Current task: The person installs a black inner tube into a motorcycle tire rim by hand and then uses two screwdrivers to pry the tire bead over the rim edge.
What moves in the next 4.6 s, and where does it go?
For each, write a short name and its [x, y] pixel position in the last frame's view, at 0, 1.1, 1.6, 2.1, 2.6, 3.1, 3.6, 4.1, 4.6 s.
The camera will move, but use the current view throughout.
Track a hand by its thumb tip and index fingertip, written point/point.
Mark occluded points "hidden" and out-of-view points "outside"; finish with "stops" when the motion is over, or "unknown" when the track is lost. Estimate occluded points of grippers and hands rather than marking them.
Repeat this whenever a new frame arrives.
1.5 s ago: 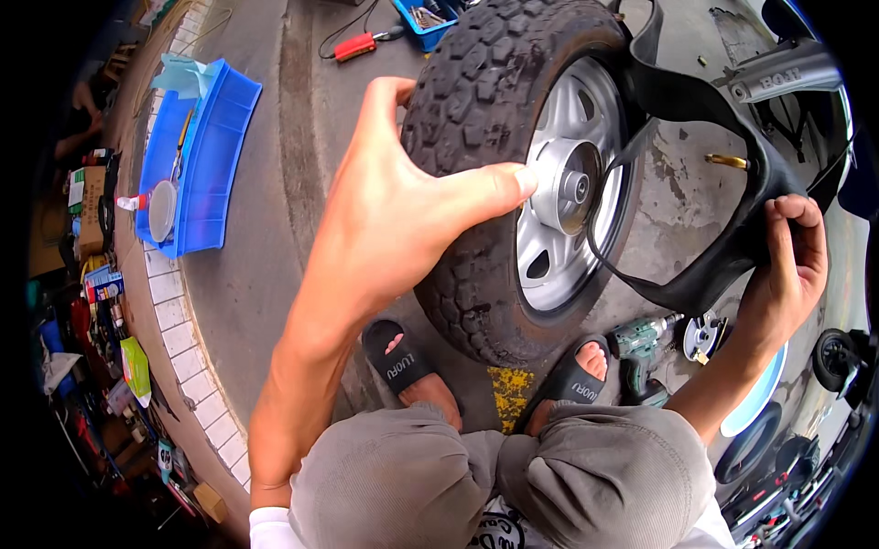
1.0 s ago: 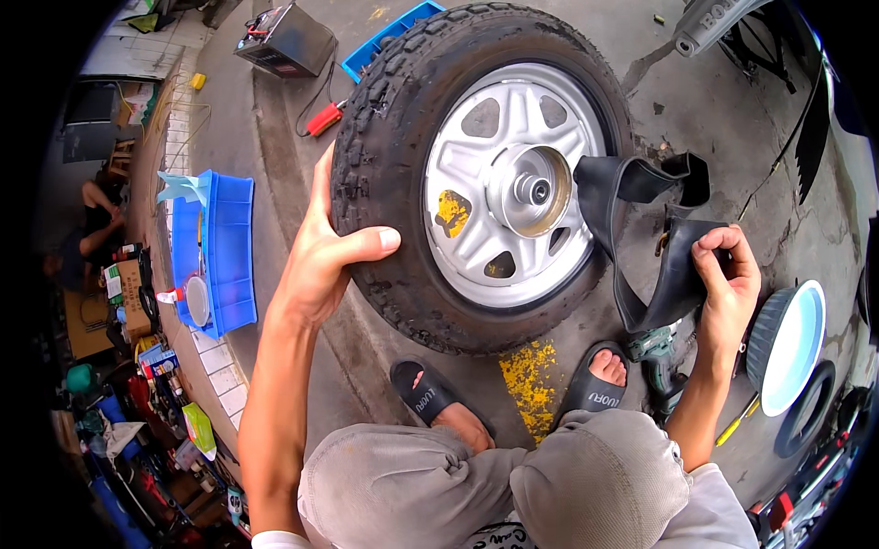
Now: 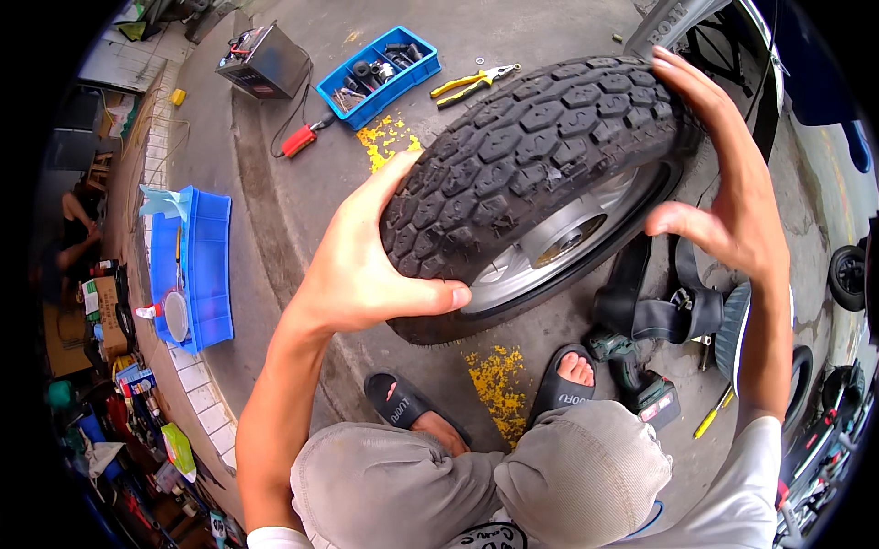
motorcycle wheel with black tire and silver rim: [543, 206] [573, 202] [538, 188] [536, 196] [559, 209] [529, 205] [513, 203] [534, 199] [511, 201]
black rubber inner tube: [659, 305] [659, 305] [651, 302] [717, 272] [654, 281] [597, 256] [575, 248] [588, 244] [568, 211]
left hand: [461, 283]/[444, 160] [514, 249]/[500, 134] [448, 207]/[447, 143] [504, 203]/[484, 131] [533, 223]/[479, 150] [514, 207]/[467, 139] [499, 194]/[473, 153] [523, 200]/[475, 135] [501, 193]/[461, 128]
right hand: [637, 221]/[663, 69] [695, 117]/[706, 54] [720, 350]/[710, 348] [766, 274]/[751, 262] [703, 260]/[676, 225] [591, 225]/[599, 184] [546, 228]/[556, 199] [551, 223]/[554, 205] [514, 212]/[533, 188]

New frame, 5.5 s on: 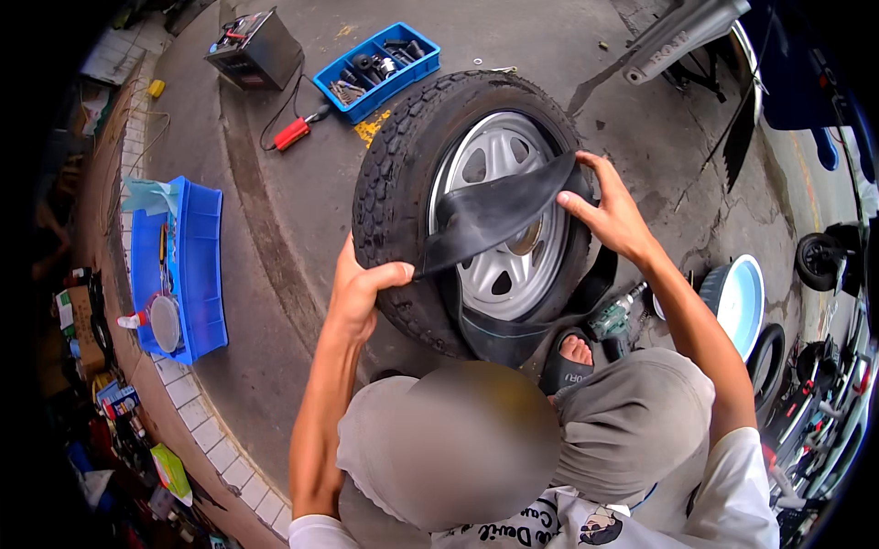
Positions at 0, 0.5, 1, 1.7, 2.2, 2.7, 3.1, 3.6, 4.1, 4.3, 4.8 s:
motorcycle wheel with black tire and silver rim: [481, 217] [461, 274] [468, 273] [464, 273] [475, 279] [480, 275] [474, 276] [466, 289] [458, 289] stops
black rubber inner tube: [501, 220] [430, 293] [401, 287] [411, 258] [414, 261] [435, 207] [443, 265] [440, 239] [430, 240] [450, 237] [442, 227]
left hand: [403, 268]/[396, 217] [426, 359]/[409, 333] [397, 290]/[353, 263] [408, 306]/[362, 284] [413, 297]/[367, 288] [376, 226]/[367, 213] [407, 253]/[373, 215] [386, 269]/[359, 245] [380, 281]/[351, 255] stops
right hand: [562, 197]/[582, 150] [434, 220]/[433, 206] [427, 220]/[424, 213] [448, 259]/[443, 244] [428, 288]/[416, 277] [465, 205]/[455, 191] [456, 277]/[462, 267] [433, 329]/[391, 311] [421, 304]/[393, 304] [408, 283]/[380, 296] [407, 232]/[400, 258]

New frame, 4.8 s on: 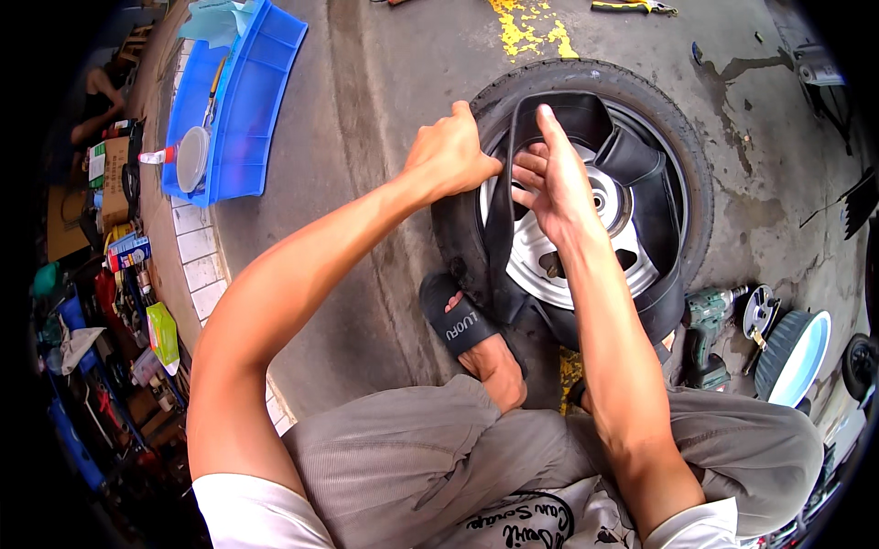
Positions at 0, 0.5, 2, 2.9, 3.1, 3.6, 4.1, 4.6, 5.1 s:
motorcycle wheel with black tire and silver rim: [577, 206] [578, 205] [584, 173] [575, 195] [578, 193] [565, 204] [565, 207] [569, 199] [573, 203]
black rubber inner tube: [584, 124] [577, 169] [594, 117] [609, 139] [618, 138] [610, 146] [611, 137] [610, 132] [622, 136]
left hand: [489, 158]/[455, 115] [488, 162]/[450, 115] [507, 104]/[489, 71] [496, 123]/[465, 84] [501, 117]/[480, 77] [484, 129]/[462, 95] [495, 129]/[468, 89] [494, 127]/[475, 87] [495, 134]/[476, 81]
right hand: [544, 110]/[517, 144] [507, 143]/[509, 142] [535, 125]/[544, 119] [484, 185]/[487, 168] [475, 178]/[482, 163] [476, 202]/[482, 192] [478, 189]/[483, 188] [523, 171]/[516, 145] [503, 121]/[508, 113]

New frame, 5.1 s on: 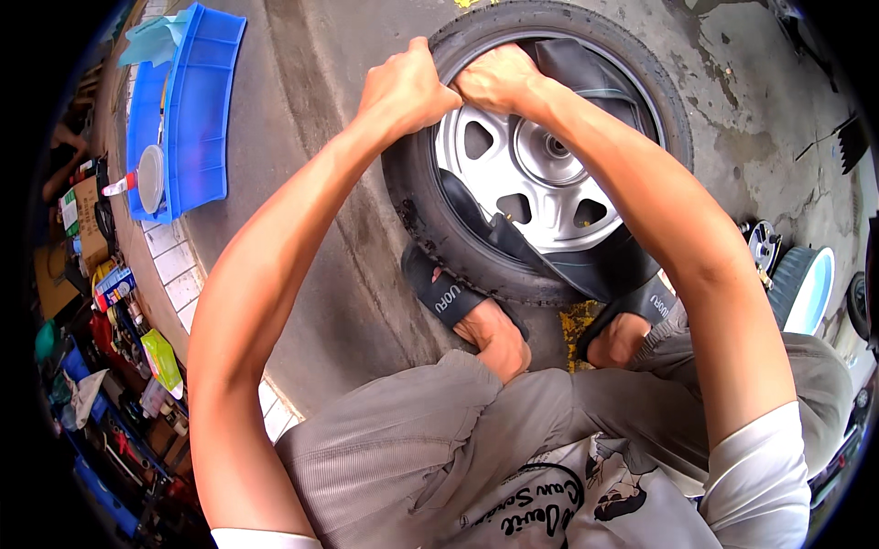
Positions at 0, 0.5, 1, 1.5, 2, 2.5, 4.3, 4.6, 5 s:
motorcycle wheel with black tire and silver rim: [541, 151] [541, 146] [543, 152] [536, 145] [539, 146] [531, 144] [534, 136] [531, 135] [532, 126]
black rubber inner tube: [584, 75] [594, 81] [628, 101] [617, 82] [655, 106] [615, 78] [597, 87] [585, 77] [586, 71]
left hand: [446, 92]/[417, 42] [516, 29]/outside [537, 58]/[556, 10] [530, 39]/[552, 12] [531, 50]/[552, 18] [524, 41]/[545, 9] [468, 46]/[468, 3] [464, 42]/[467, 3] [468, 29]/outside
right hand: [452, 78]/[458, 70] [615, 122]/[639, 103] [678, 160]/[691, 143] [533, 108]/[548, 62] [574, 79]/[582, 32] [528, 123]/[546, 76] [484, 126]/[486, 90] [470, 128]/[456, 76] [449, 80]/[439, 54]

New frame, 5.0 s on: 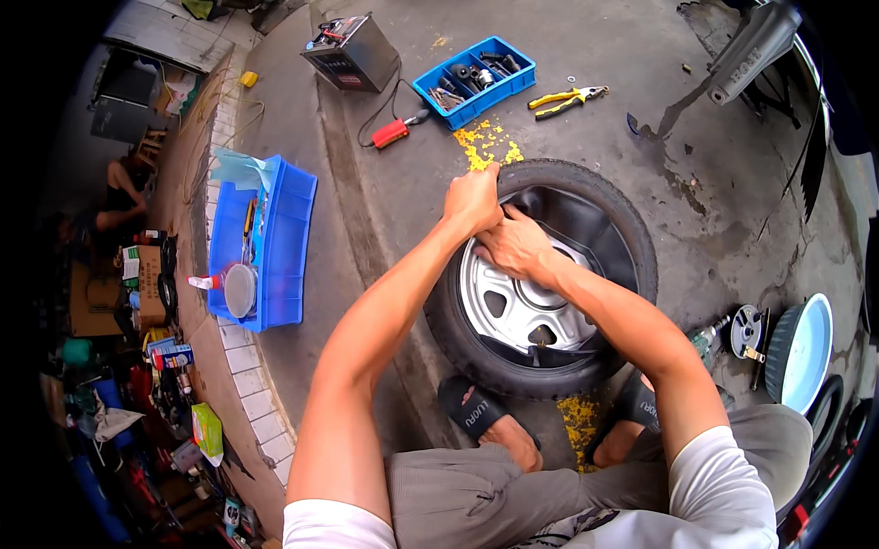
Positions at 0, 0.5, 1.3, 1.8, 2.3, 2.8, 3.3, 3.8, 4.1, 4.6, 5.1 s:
motorcycle wheel with black tire and silver rim: [541, 280] [536, 277] [538, 277] [555, 257] [548, 259] [549, 263] [556, 263] [548, 264] [542, 271] [548, 275] [536, 280]
black rubber inner tube: [580, 226] [578, 230] [590, 226] [607, 235] [596, 229] [574, 220] [567, 218] [543, 205] [532, 198] [577, 203] [566, 212]
left hand: [490, 204]/[492, 167] [482, 212]/[482, 168] [489, 205]/[488, 166] [479, 207]/[462, 168] [484, 211]/[460, 171] [484, 223]/[455, 178] [463, 243]/[440, 215] [482, 215]/[470, 167] [470, 228]/[455, 184] [469, 235]/[446, 181] [457, 241]/[439, 193]
right hand: [478, 247]/[470, 225] [494, 254]/[493, 228] [513, 243]/[526, 204] [501, 184]/[496, 173] [499, 250]/[492, 210] [474, 238]/[478, 225] [533, 252]/[541, 237] [516, 285]/[509, 245] [491, 268]/[481, 229] [460, 231]/[460, 213] [491, 315]/[464, 286]

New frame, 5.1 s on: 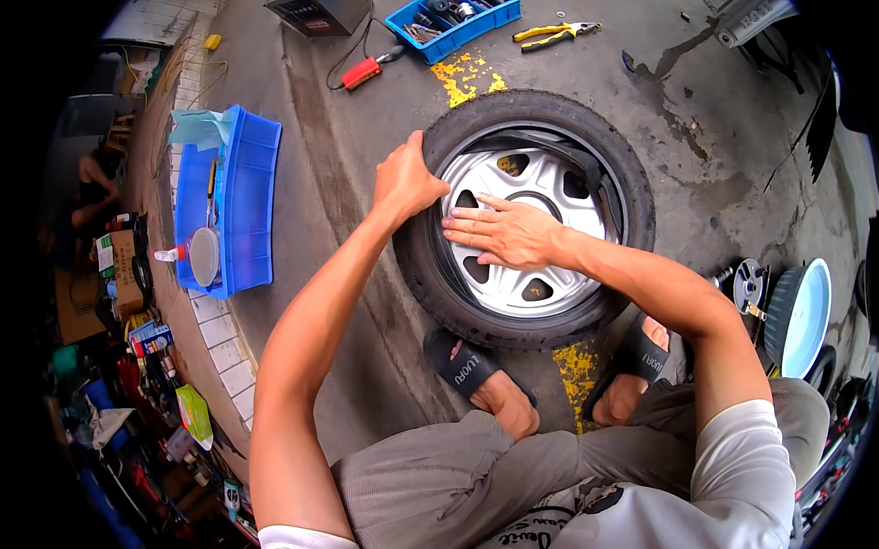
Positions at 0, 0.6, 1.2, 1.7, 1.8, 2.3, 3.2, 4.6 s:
motorcycle wheel with black tire and silver rim: [525, 221] [528, 221] [525, 224] [520, 225] [507, 229] [510, 224] [521, 226] [507, 227]
black rubber inner tube: [556, 147] [559, 148] [559, 150] [559, 155] [536, 155] [521, 151] [570, 161] [465, 150]
left hand: [436, 181]/[414, 132] [437, 180]/[422, 134] [443, 173]/[430, 123] [434, 178]/[422, 124] [421, 188]/[402, 139] [467, 143]/[468, 86] [469, 130]/[465, 101] [445, 162]/[438, 113]
right hand: [476, 261]/[445, 229] [438, 256]/[440, 241] [493, 295]/[454, 276] [477, 273]/[454, 256] [499, 231]/[479, 209] [482, 202]/[478, 157] [470, 158]/[474, 144] [460, 206]/[451, 173]

